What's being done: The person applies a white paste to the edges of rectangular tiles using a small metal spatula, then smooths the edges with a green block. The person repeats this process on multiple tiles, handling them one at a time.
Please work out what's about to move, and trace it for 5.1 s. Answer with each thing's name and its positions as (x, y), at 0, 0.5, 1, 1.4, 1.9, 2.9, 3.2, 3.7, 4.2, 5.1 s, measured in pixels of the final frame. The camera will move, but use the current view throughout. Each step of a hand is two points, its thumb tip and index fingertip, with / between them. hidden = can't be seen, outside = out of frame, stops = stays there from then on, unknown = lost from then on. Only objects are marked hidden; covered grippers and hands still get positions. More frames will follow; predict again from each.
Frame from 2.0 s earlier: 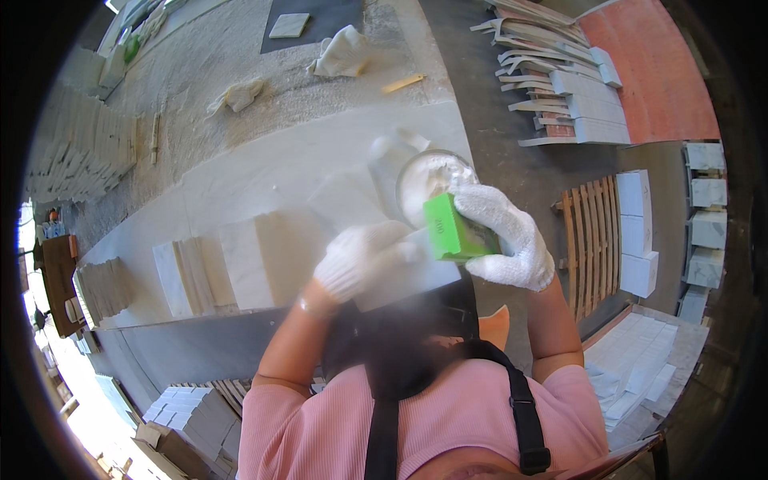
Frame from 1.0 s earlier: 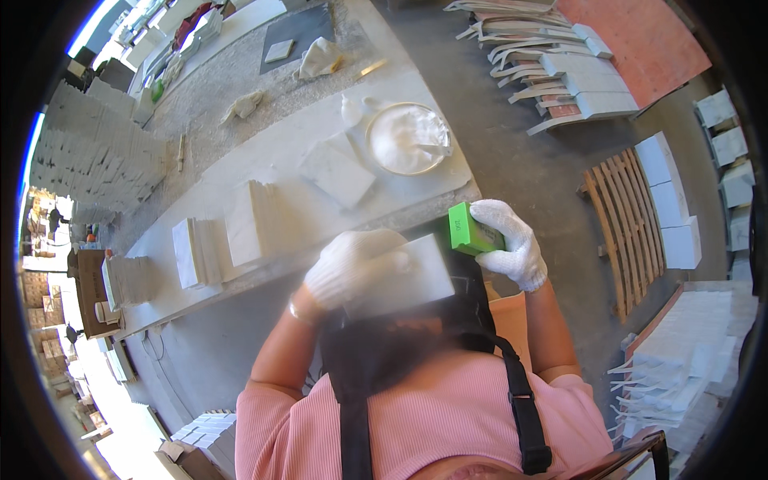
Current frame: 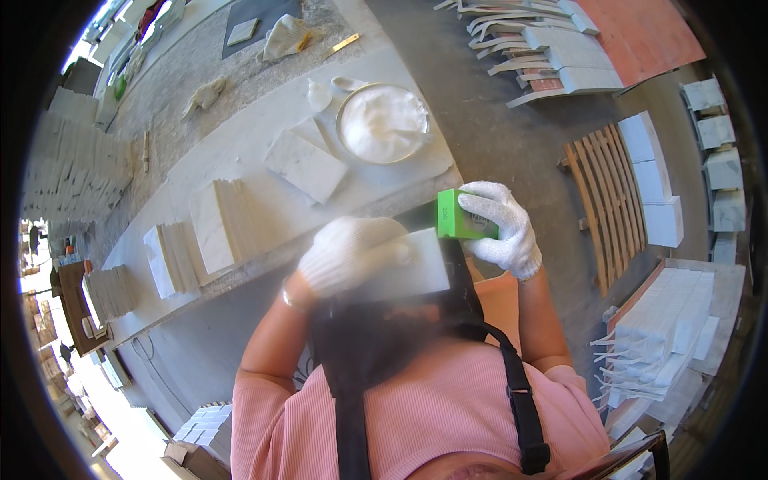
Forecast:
green sanding block: (464, 215) (458, 256) (460, 222) (425, 280) (444, 208) (421, 208) (394, 243) (405, 206) (402, 235) (410, 201)
white marble tile: (403, 266) (399, 271) (397, 266) (387, 253) (353, 195) (343, 194) (336, 194) (327, 202) (336, 206) (349, 215)
left hand: (405, 256)/(400, 245) (405, 253)/(402, 245) (402, 256)/(394, 244) (397, 245)/(400, 230) (298, 233)/(323, 160) (343, 186)/(344, 164) (334, 188)/(339, 173) (324, 192)/(326, 178) (337, 191)/(345, 176) (350, 202)/(360, 182)
right hand: (468, 244)/(460, 205) (465, 270)/(453, 247) (473, 249)/(461, 208) (457, 308)/(420, 253) (457, 248)/(438, 174) (427, 246)/(421, 184) (413, 270)/(397, 222) (406, 247)/(402, 191) (408, 266)/(393, 224) (406, 248)/(400, 196)

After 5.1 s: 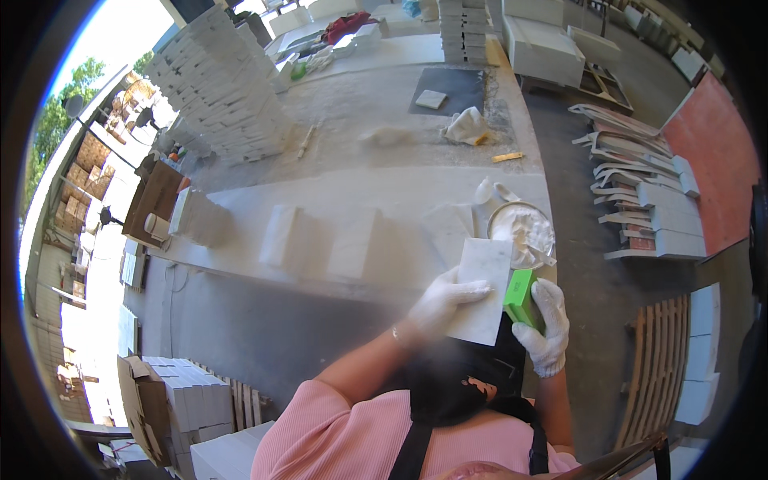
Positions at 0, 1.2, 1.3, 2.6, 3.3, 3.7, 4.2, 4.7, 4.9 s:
green sanding block: (523, 300) (514, 301) (516, 305) (461, 261) (455, 245) stops
white marble tile: (479, 290) (466, 294) (466, 295) (418, 272) (424, 271) (439, 281) (442, 285) (455, 284) (465, 290)
left hand: (487, 281)/(495, 271) (470, 290)/(474, 275) (470, 289)/(474, 275) (415, 268)/(414, 258) (422, 264)/(421, 254) (435, 272)/(437, 264) (438, 276)/(442, 267) (425, 277)/(442, 267) (386, 263)/(442, 261)
right hand: (505, 333)/(522, 292) (499, 342)/(514, 302) (498, 345)/(513, 305) (460, 283)/(460, 250) (453, 314)/(462, 283) (450, 335)/(476, 275) (494, 304)/(487, 288) (500, 297)/(495, 283) (519, 290)/(512, 279)

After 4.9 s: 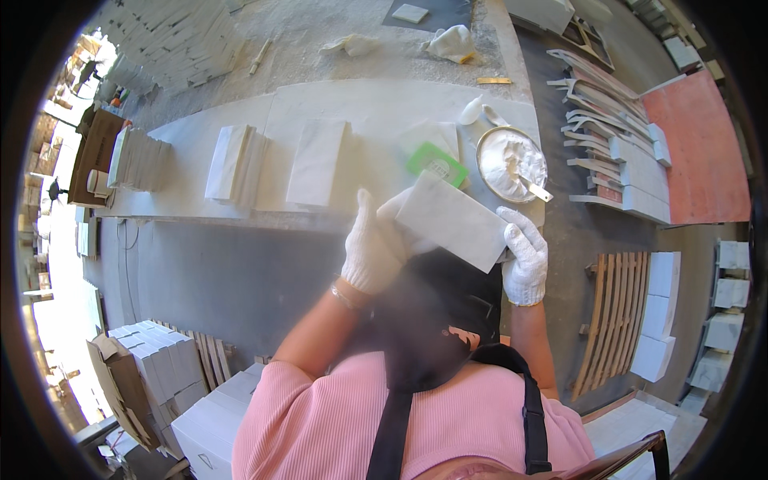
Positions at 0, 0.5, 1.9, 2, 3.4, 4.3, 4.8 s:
white marble tile: (452, 221) (449, 226) (449, 264) (449, 265) (479, 261) (484, 268) (512, 258)
left hand: (360, 187)/(424, 185) (369, 199)/(421, 195) (455, 250)/(461, 227) (455, 251)/(460, 226) (477, 251)/(487, 222) (480, 264)/(494, 236) (500, 246)/(518, 224)
right hand: (511, 224)/(501, 211) (512, 227)/(497, 217) (471, 215)/(478, 185) (468, 222)/(476, 190) (495, 275)/(502, 244) (500, 298)/(503, 281) (529, 283)/(522, 263)

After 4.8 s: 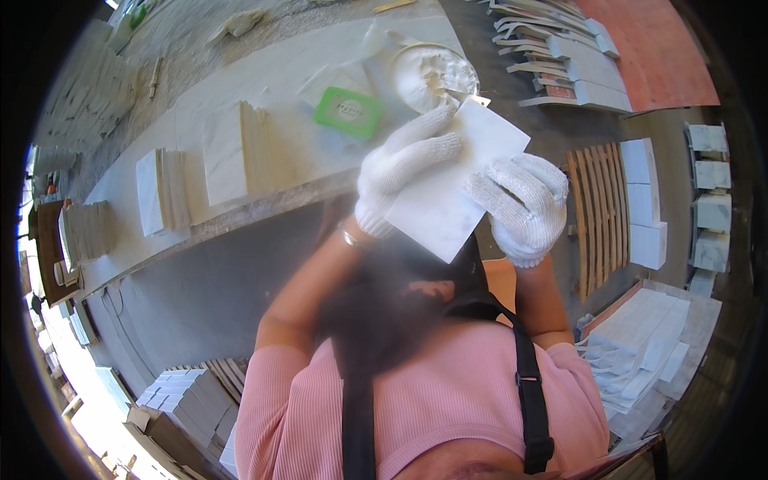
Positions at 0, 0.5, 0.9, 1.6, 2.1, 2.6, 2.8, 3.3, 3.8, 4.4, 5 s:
green sanding block: (348, 113) (348, 113) (348, 113) (348, 113) (348, 113) (347, 115) (368, 99) (275, 53) (289, 40) stops
white marble tile: (456, 181) (450, 183) (384, 178) (153, 191) (156, 194) (149, 194) stops
white marble tile: (322, 91) (322, 91) (322, 91) (322, 91) (322, 91) (322, 91) (322, 91) (322, 91) (337, 104) (339, 166) (340, 159)
left hand: (441, 172)/(453, 141) (440, 174)/(449, 144) (376, 188)/(364, 145) (141, 185)/(133, 181) (175, 186)/(140, 167) (339, 182)/(327, 153) (351, 157)/(334, 129) (367, 155)/(365, 131) (333, 115)/(326, 114) (320, 140)/(354, 144) (303, 141)/(367, 119)
right hand: (488, 204)/(469, 184) (487, 204)/(468, 188) (431, 193)/(424, 170) (428, 188)/(420, 171) (417, 191)/(412, 172) (361, 144)/(356, 97) (372, 123)/(374, 79) (289, 55)/(290, 24) (373, 119)/(364, 89) (335, 143)/(329, 90) (409, 226)/(394, 204)

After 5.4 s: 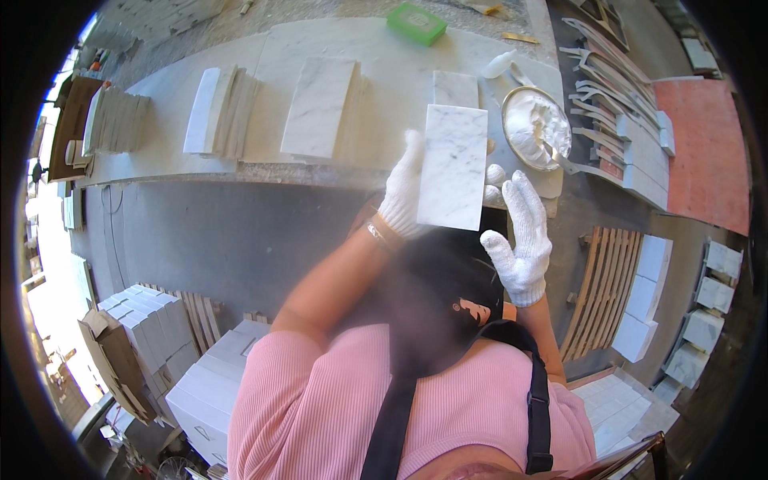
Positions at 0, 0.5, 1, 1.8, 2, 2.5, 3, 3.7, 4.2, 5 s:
white marble tile: (452, 167) (464, 167) (485, 177) (528, 214) (539, 236) (525, 193) (533, 158) (535, 143) stops
small metal spatula: (560, 160) (560, 160) (560, 160) (560, 160) (560, 160) (557, 154) (547, 155) (555, 153) (547, 145) (560, 146)
left hand: (405, 125)/(478, 129) (406, 129)/(474, 137) (416, 137)/(483, 148) (407, 142)/(456, 157) (458, 191)/(466, 201) (483, 179)/(487, 169) (489, 154)/(492, 149) (488, 144)/(490, 142) (486, 147)/(489, 144) (492, 153)/(492, 147)
right hand: (482, 230)/(507, 185) (497, 218)/(520, 183) (486, 226)/(487, 197) (542, 215)/(545, 195) (532, 206)/(534, 180) (555, 185)/(557, 166) (544, 168)/(551, 161) (561, 170)/(562, 157) (557, 159)/(555, 147) (573, 158)/(566, 145)

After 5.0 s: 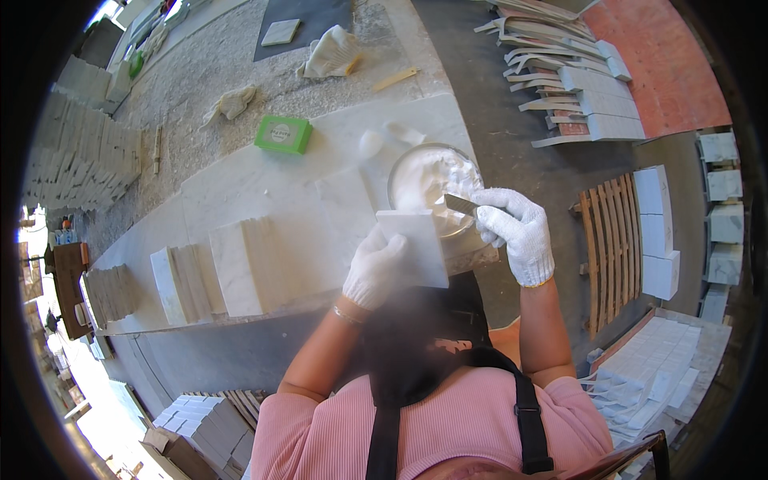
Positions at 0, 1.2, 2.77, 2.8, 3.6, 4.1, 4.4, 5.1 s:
small metal spatula: (462, 206) (458, 206) (458, 201) (458, 201) (468, 203) (459, 184) stops
small white squeeze bottle: (371, 143) (371, 143) (371, 143) (371, 143) (371, 143) (371, 143) (374, 138) (491, 214)
right hand: (482, 210)/(473, 195) (476, 217)/(473, 199) (477, 210)/(474, 190) (478, 209)/(475, 190) (487, 210)/(484, 195) (427, 149)/(425, 111) (379, 151)/(370, 133) (487, 231)/(488, 200)

